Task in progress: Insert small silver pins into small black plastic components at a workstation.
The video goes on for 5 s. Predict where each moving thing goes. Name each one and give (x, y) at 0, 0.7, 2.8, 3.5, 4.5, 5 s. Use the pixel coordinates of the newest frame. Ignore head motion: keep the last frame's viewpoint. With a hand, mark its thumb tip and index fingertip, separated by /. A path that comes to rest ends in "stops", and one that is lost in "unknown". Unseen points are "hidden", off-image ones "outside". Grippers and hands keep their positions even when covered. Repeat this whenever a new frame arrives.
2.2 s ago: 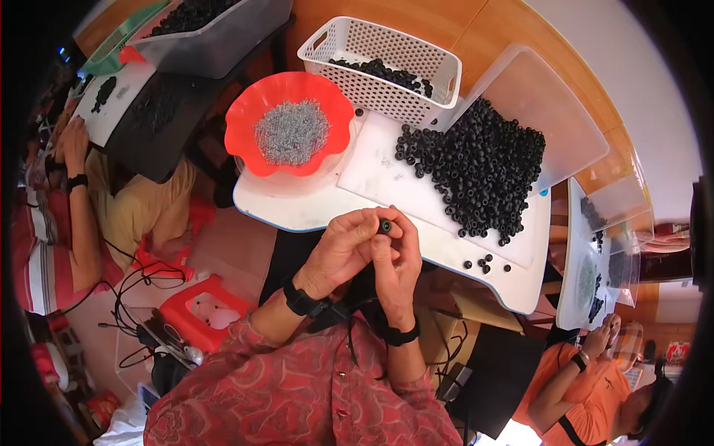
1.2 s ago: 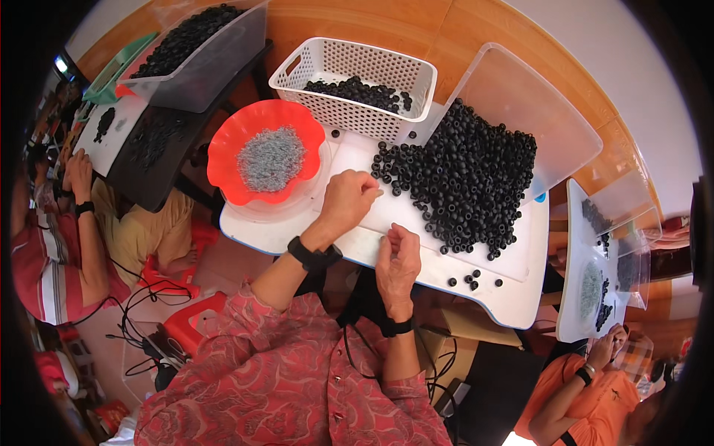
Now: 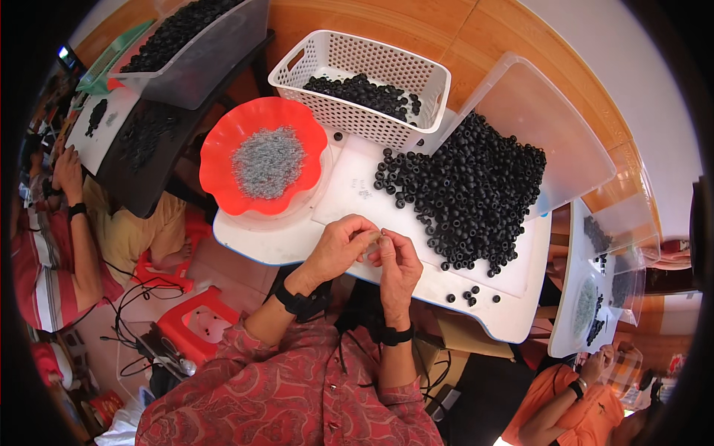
black plastic ring component: hidden hidden (386, 231) (373, 240) (372, 254) (372, 247)
small silver pin: (379, 235) (388, 238) (404, 246) (382, 245) (376, 251) (375, 247)
left hand: (376, 233)/(376, 234) (383, 241)/(381, 241) (377, 227)/(389, 220) (360, 239)/(374, 229) (364, 250)/(374, 247) (363, 241)/(375, 238)
right hand: (385, 240)/(382, 233) (390, 245)/(388, 243) (407, 248)/(407, 244) (387, 251)/(386, 246) (382, 255)/(385, 254) (424, 231)/(426, 218)

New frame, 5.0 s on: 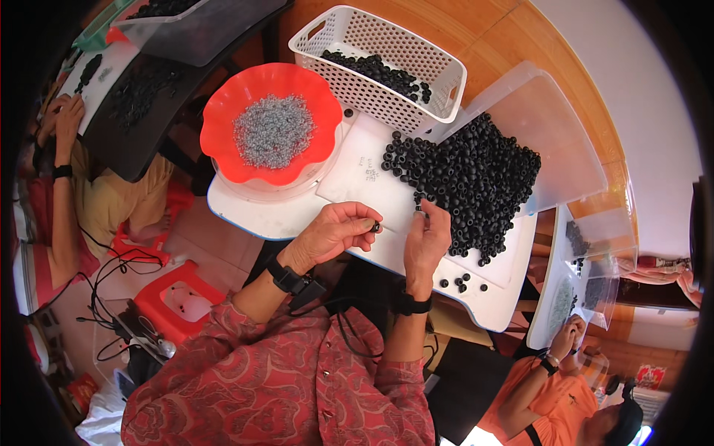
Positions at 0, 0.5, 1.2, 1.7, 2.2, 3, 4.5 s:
small black plastic insert: hidden hidden (407, 216) (407, 216) (407, 216) (391, 226) (384, 223)
right hand: (423, 216)/(427, 204) (422, 216)/(428, 209) (411, 221)/(416, 221) (411, 219)/(413, 214) (410, 219)/(413, 212) (393, 230)/(393, 220) (383, 230)/(387, 219)

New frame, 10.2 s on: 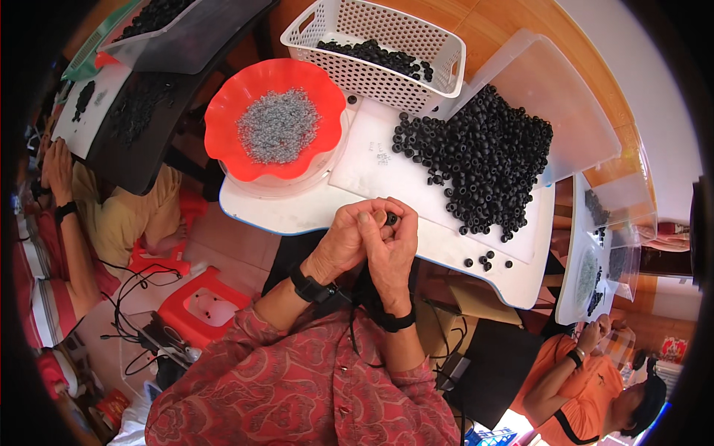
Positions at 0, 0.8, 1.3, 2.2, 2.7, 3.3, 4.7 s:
left hand: (382, 212)/(398, 211) (385, 223)/(398, 215) (388, 197)/(397, 189) (422, 58)/(418, 65) (380, 160)/(373, 155) (392, 177)/(383, 175) (426, 185)/(426, 174)
right hand: (363, 216)/(389, 201) (373, 215)/(388, 202) (418, 212)/(418, 203) (417, 210)/(421, 205) (418, 213)/(421, 207) (419, 213)/(422, 206) (425, 215)/(425, 210)

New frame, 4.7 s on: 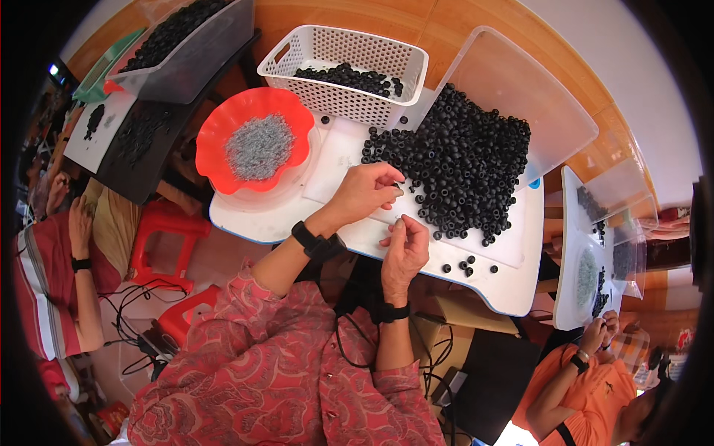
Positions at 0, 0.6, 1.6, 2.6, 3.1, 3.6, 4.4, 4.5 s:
black plastic ring component: (395, 185) (368, 203) (367, 215) (371, 229) (367, 220) (364, 216) (372, 219) (372, 219)
small silver pin: hidden (393, 222) (387, 224) (374, 230) (370, 223) (366, 217) (375, 219) (374, 219)
small black plastic insert: hidden (395, 189) (395, 189) (395, 189) (395, 189) (398, 190) (382, 211) (382, 211)
left hand: (397, 194)/(398, 183) (356, 201)/(370, 192) (356, 214)/(368, 207) (362, 225)/(377, 222) (359, 216)/(375, 212) (354, 213)/(370, 207) (361, 216)/(377, 209) (361, 216)/(377, 209)
right hand: (400, 223)/(400, 219) (398, 223)/(400, 219) (393, 227)/(394, 221) (374, 236)/(377, 229) (375, 222)/(375, 221) (399, 194)/(406, 191) (386, 217)/(391, 207) (386, 217)/(391, 208)

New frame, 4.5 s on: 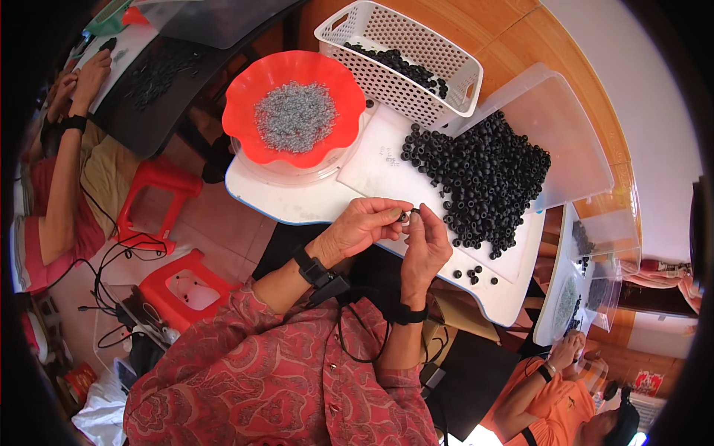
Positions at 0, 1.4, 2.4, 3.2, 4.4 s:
left hand: (394, 211)/(409, 207) (396, 206)/(409, 203) (401, 211)/(409, 209) (400, 214)/(410, 211) (411, 229)/(413, 223)
right hand: (417, 217)/(421, 208) (410, 219)/(413, 210) (413, 224)/(416, 219) (411, 226)/(414, 223) (411, 235)/(413, 229)

